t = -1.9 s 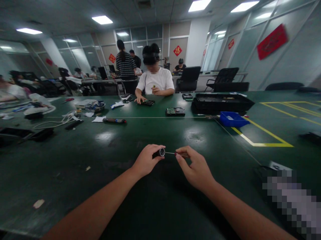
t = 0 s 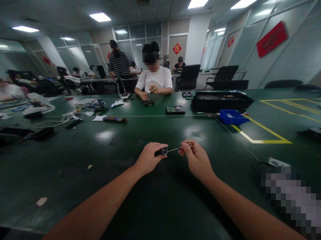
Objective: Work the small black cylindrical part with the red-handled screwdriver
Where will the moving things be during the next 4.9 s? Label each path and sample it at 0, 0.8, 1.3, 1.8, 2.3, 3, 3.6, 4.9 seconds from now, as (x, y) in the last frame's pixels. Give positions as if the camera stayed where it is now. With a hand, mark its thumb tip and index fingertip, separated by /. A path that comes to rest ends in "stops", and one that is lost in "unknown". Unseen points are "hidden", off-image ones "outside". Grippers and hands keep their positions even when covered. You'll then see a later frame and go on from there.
small black cylindrical part: (162, 151) (162, 151) (162, 152) (163, 153) (161, 150) (163, 154) (150, 143) hidden
left hand: (166, 155)/(169, 146) (165, 155)/(169, 146) (165, 157)/(169, 147) (166, 159)/(169, 148) (166, 155)/(167, 145) (167, 156)/(170, 155) (153, 143)/(155, 141) unknown

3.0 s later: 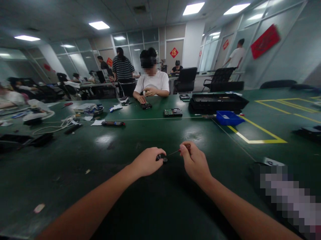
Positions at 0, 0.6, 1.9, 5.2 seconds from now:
small black cylindrical part: (160, 157) (148, 146) hidden hidden
left hand: (163, 159)/(167, 157) (150, 146)/(152, 144) unknown

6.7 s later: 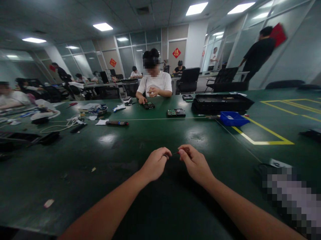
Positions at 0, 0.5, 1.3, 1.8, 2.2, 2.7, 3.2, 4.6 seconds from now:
small black cylindrical part: (166, 156) (161, 153) (162, 152) (162, 152) (163, 153) (163, 153) (163, 152) (182, 164)
red-handled screwdriver: (180, 152) (179, 156) (181, 150) (181, 152) (181, 152) (181, 153) (182, 148) (194, 145)
left hand: (165, 157)/(172, 156) (163, 155)/(167, 149) (165, 156)/(166, 146) (166, 157)/(168, 148) (167, 156)/(168, 148) (167, 157)/(168, 148) (167, 156)/(168, 148) (183, 167)/(186, 160)
right hand: (180, 151)/(178, 151) (177, 152)/(178, 155) (183, 148)/(181, 147) (180, 149)/(186, 158) (179, 152)/(180, 151) (182, 149)/(179, 149) (185, 143)/(183, 145) (201, 139)/(197, 142)

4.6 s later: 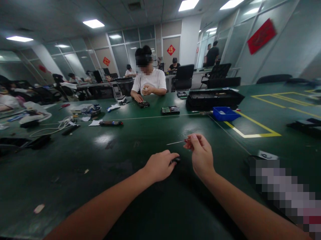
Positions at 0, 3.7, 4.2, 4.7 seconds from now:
small black cylindrical part: (176, 160) hidden (108, 139) (160, 155)
red-handled screwdriver: (185, 141) (179, 144) (179, 145) (179, 150)
right hand: (192, 134)/(188, 137) (182, 136)/(180, 140) (182, 137)/(179, 141) (180, 137)/(179, 145)

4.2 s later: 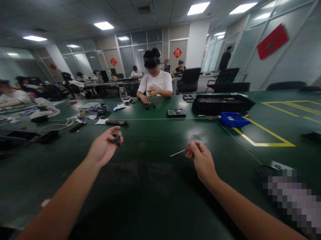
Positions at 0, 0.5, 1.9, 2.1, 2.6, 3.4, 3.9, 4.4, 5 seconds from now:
small black cylindrical part: (116, 139) (166, 158) (162, 153) stops
red-handled screwdriver: (187, 149) (187, 155) (181, 153) (181, 153) (181, 154) (184, 150) (183, 149) (182, 153) (184, 149)
left hand: (114, 137)/(118, 128) (167, 160)/(174, 155) (166, 158)/(169, 148) stops
right hand: (190, 142)/(187, 146) (189, 142)/(187, 150) (179, 150)/(185, 159) (178, 151)/(183, 157) (179, 151)/(177, 152) (188, 142)/(186, 146) (187, 144)/(184, 146) (182, 150)/(181, 150) (188, 142)/(185, 147)

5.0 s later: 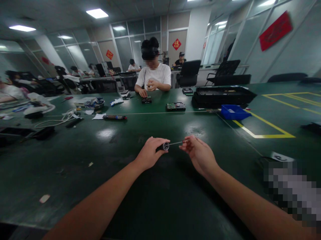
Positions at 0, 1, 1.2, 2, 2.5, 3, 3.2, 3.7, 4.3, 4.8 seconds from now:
right hand: (189, 134)/(185, 139) (181, 140)/(183, 145) (181, 144)/(179, 142) (190, 134)/(187, 137) (182, 140)/(181, 140) (183, 140)/(181, 140) (182, 141)/(180, 141) (185, 137)/(182, 139) (191, 136)/(188, 138) (189, 137)/(188, 140)

